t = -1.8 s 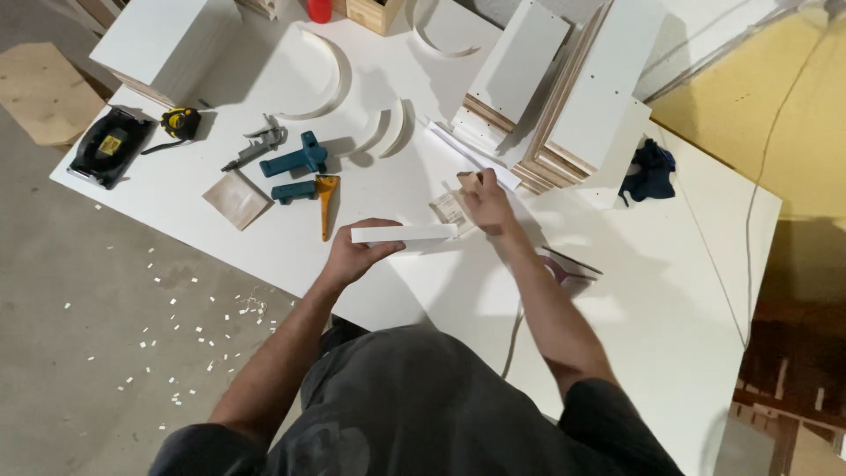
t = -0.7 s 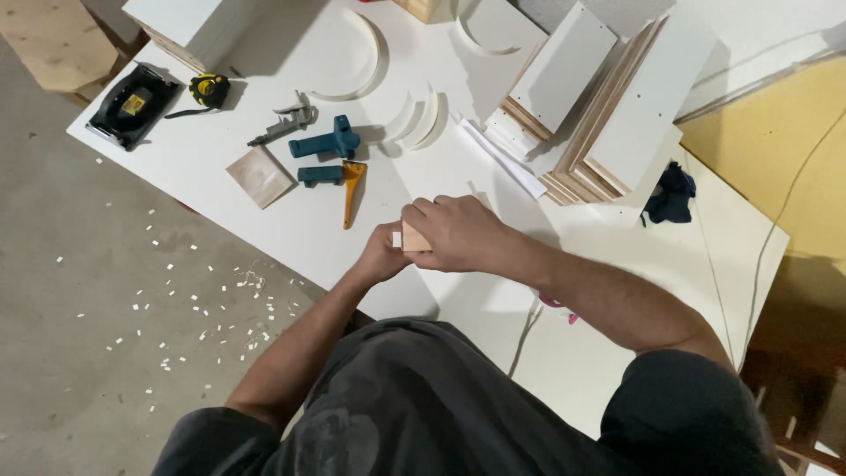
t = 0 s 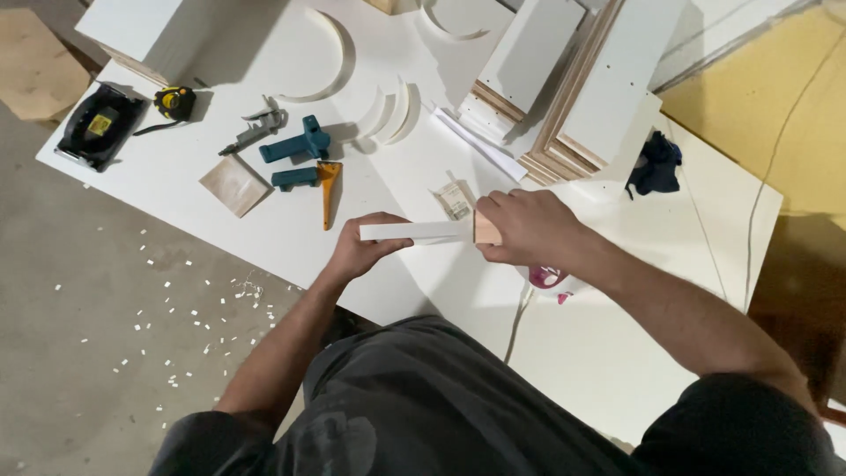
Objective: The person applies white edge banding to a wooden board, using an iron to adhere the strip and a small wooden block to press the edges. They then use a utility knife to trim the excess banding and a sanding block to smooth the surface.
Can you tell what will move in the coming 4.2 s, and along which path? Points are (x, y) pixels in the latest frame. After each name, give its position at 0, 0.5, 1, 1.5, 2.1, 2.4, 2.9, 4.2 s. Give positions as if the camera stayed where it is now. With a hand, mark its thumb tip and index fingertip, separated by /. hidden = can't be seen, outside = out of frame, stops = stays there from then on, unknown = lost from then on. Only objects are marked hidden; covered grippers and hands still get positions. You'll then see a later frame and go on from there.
small wooden block: (486, 229) (426, 236) (411, 234) (479, 229) (460, 209) stops
large teal end cutter with round knob: (300, 143) (300, 143) (300, 143) (300, 143) (300, 143) (300, 137) (363, 127) (444, 206)
left hand: (413, 247)/(410, 227) (412, 247)/(408, 226) (411, 245)/(408, 228) (416, 247)/(411, 225) (387, 244)/(388, 226) (303, 165)/(296, 142) (360, 150)/(339, 134) (427, 225)/(427, 194)
right hand: (485, 249)/(485, 211) (426, 251)/(425, 220) (406, 252)/(401, 215) (481, 247)/(482, 217) (454, 225)/(457, 200) (429, 243)/(435, 220) (432, 234)/(438, 220) (431, 232)/(451, 219)

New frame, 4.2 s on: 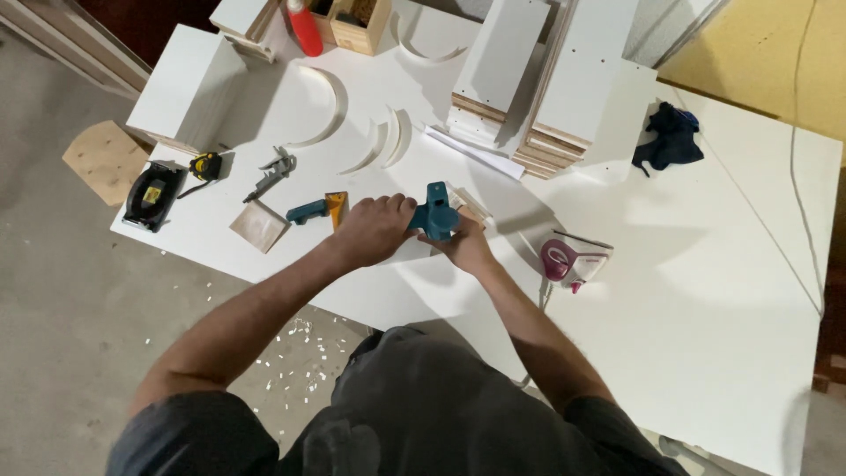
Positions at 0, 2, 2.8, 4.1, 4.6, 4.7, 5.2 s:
white laminated board: (410, 243) (412, 299) (392, 235) (393, 240) (375, 241) (377, 242) (373, 262)
large teal end cutter with round knob: (430, 214) (383, 282) (418, 273) (356, 249) stops
left hand: (413, 233)/(408, 205) (425, 312)/(401, 268) (376, 249)/(367, 220) (377, 259)/(373, 241) (324, 219)/(343, 230) (345, 222)/(348, 232) (356, 238)/(345, 233)
right hand: (421, 240)/(437, 224) (399, 305)/(399, 290) (427, 289)/(432, 256) (381, 244)/(379, 243) (375, 258)/(380, 243) (373, 257)/(379, 244) (360, 272)/(377, 247)

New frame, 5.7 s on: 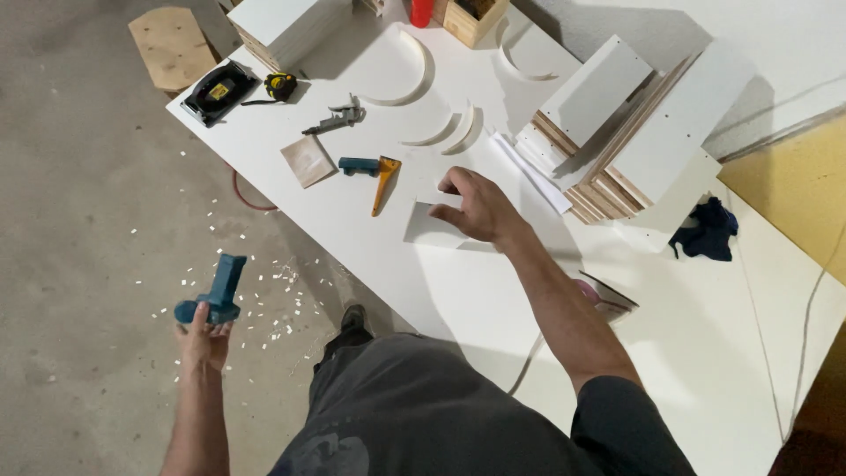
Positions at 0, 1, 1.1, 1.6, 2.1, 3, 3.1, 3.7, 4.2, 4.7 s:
white laminated board: (447, 218) (460, 285) (451, 305) (422, 300) (430, 281) (425, 274) stops
large teal end cutter with round knob: (215, 296) (384, 113) stops
small teal rectangular edge trimmer: (358, 165) (358, 165) (358, 165) (380, 158) (369, 153) (348, 315) (351, 313) (354, 317) (364, 320) (420, 404)
left hand: (203, 296)/(182, 313) (385, 136)/(372, 96) (386, 138)/(374, 94) (374, 170)/(384, 160) (360, 162)/(365, 152) (413, 324)/(428, 324) stops
right hand: (424, 212)/(443, 191) (485, 310)/(486, 325) (466, 343)/(462, 354) (399, 349)/(396, 351) (403, 337)/(394, 343) (359, 323)/(359, 319) (361, 322)/(361, 320) (365, 323)/(370, 325) (379, 327)/(379, 329) (426, 415)/(425, 411)

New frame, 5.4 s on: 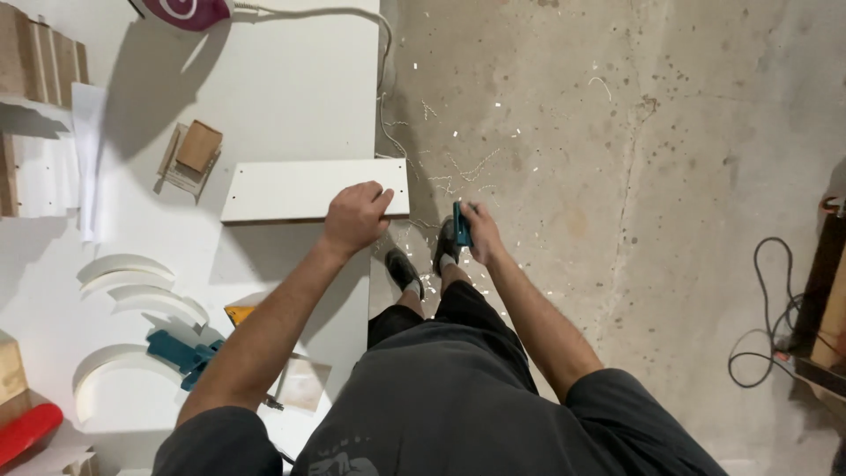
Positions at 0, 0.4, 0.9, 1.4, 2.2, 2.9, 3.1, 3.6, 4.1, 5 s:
white laminated board: (315, 189) (317, 167) (317, 184) (319, 184) (320, 185) (313, 178) stops
small wooden block: (198, 147) (198, 147) (198, 147) (198, 147) (198, 147) (198, 147) (198, 147) (192, 143) (304, 219) (376, 279)
folded piece of sandpaper: (188, 164) (188, 164) (188, 164) (188, 164) (188, 164) (188, 164) (188, 164) (181, 154) (305, 225) (377, 275)
small teal rectangular edge trimmer: (463, 223) (447, 235) (407, 228) (404, 219) (456, 111) (273, 242) (197, 256) (201, 261) stops
left hand: (380, 206)/(387, 194) (391, 154)/(381, 135) (386, 166)/(370, 151) (384, 164)/(373, 149) (384, 160)/(373, 146) (285, 242)/(269, 228) (212, 257)/(183, 241) (209, 176)/(175, 141) (279, 231)/(289, 223) (384, 284)/(382, 250)
right hand: (457, 202)/(458, 202) (440, 222)/(441, 213) (404, 220)/(407, 202) (399, 208)/(405, 192) (461, 96)/(465, 87) (350, 267)/(342, 248) (296, 313)/(280, 289) (303, 302)/(300, 290) (348, 236)/(349, 201) (394, 292)/(385, 276)

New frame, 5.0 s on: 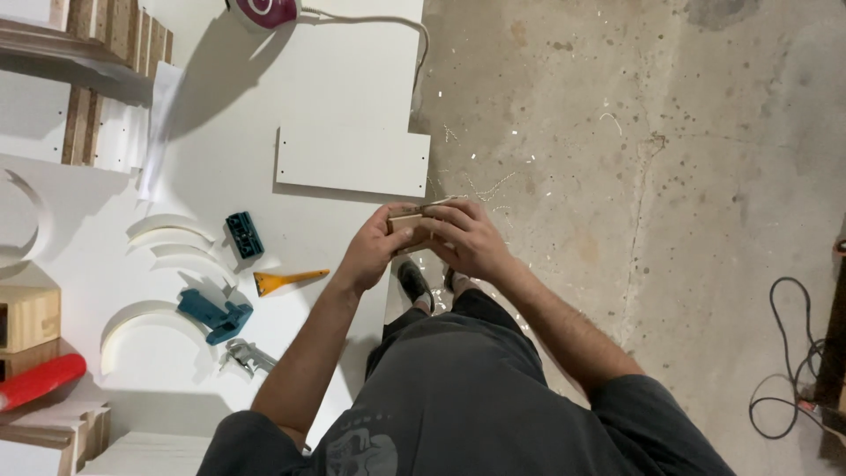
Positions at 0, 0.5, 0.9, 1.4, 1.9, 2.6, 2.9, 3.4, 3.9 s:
small wooden block: (410, 227) (409, 236) (414, 214) (439, 182) (426, 145) (423, 150) (420, 165) stops
folded piece of sandpaper: (410, 227) (409, 236) (414, 214) (437, 182) (424, 146) (421, 151) (418, 166) stops
left hand: (417, 233)/(416, 205) (416, 243)/(421, 215) (421, 227)/(413, 181) (411, 143)/(401, 127) (407, 136)/(401, 125) stops
right hand: (426, 240)/(419, 222) (414, 263)/(402, 221) (415, 233)/(411, 212) (433, 193)/(439, 180) (420, 158)/(425, 145) (417, 159)/(420, 148) (412, 169)/(415, 156) (418, 166)/(419, 155) (416, 157)/(419, 147)

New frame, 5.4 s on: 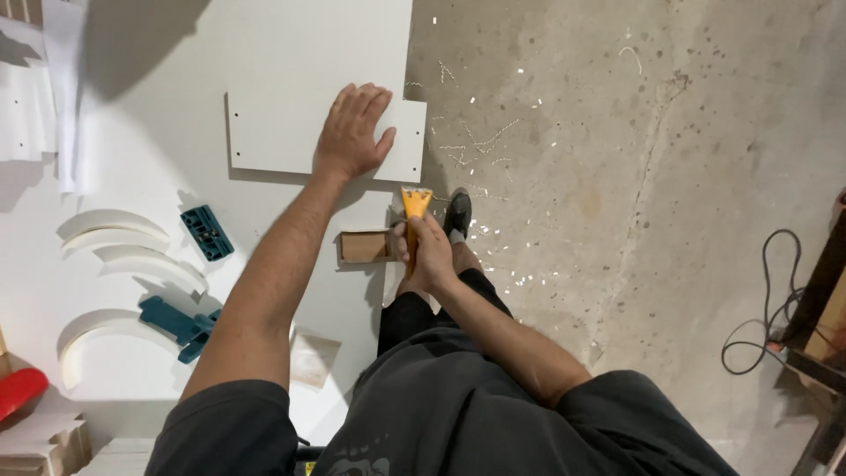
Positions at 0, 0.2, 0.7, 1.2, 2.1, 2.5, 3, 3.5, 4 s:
small wooden block: (364, 246) (364, 246) (364, 246) (364, 246) (364, 246) (364, 246) (358, 245) (429, 196) (426, 158)
folded piece of sandpaper: (369, 250) (369, 250) (369, 250) (369, 250) (369, 250) (369, 250) (362, 245) (426, 196) (424, 159)
orange blade scraper: (415, 218) (412, 214) (416, 187) (424, 146) (478, 197) (332, 299) (333, 287) stops
left hand: (393, 130)/(390, 95) (392, 129)/(390, 94) (397, 130)/(391, 95) (398, 129)/(393, 96) (521, 118)/(505, 123) (391, 89)/(372, 85) (369, 101)/(353, 102) stops
right hand: (413, 217)/(405, 226) (411, 209)/(397, 220) (417, 181)/(407, 184) (424, 135)/(413, 141) (476, 209)/(475, 203) (346, 303)/(342, 294) (349, 276)/(342, 253) (434, 175)/(434, 165) (419, 171)/(425, 156)

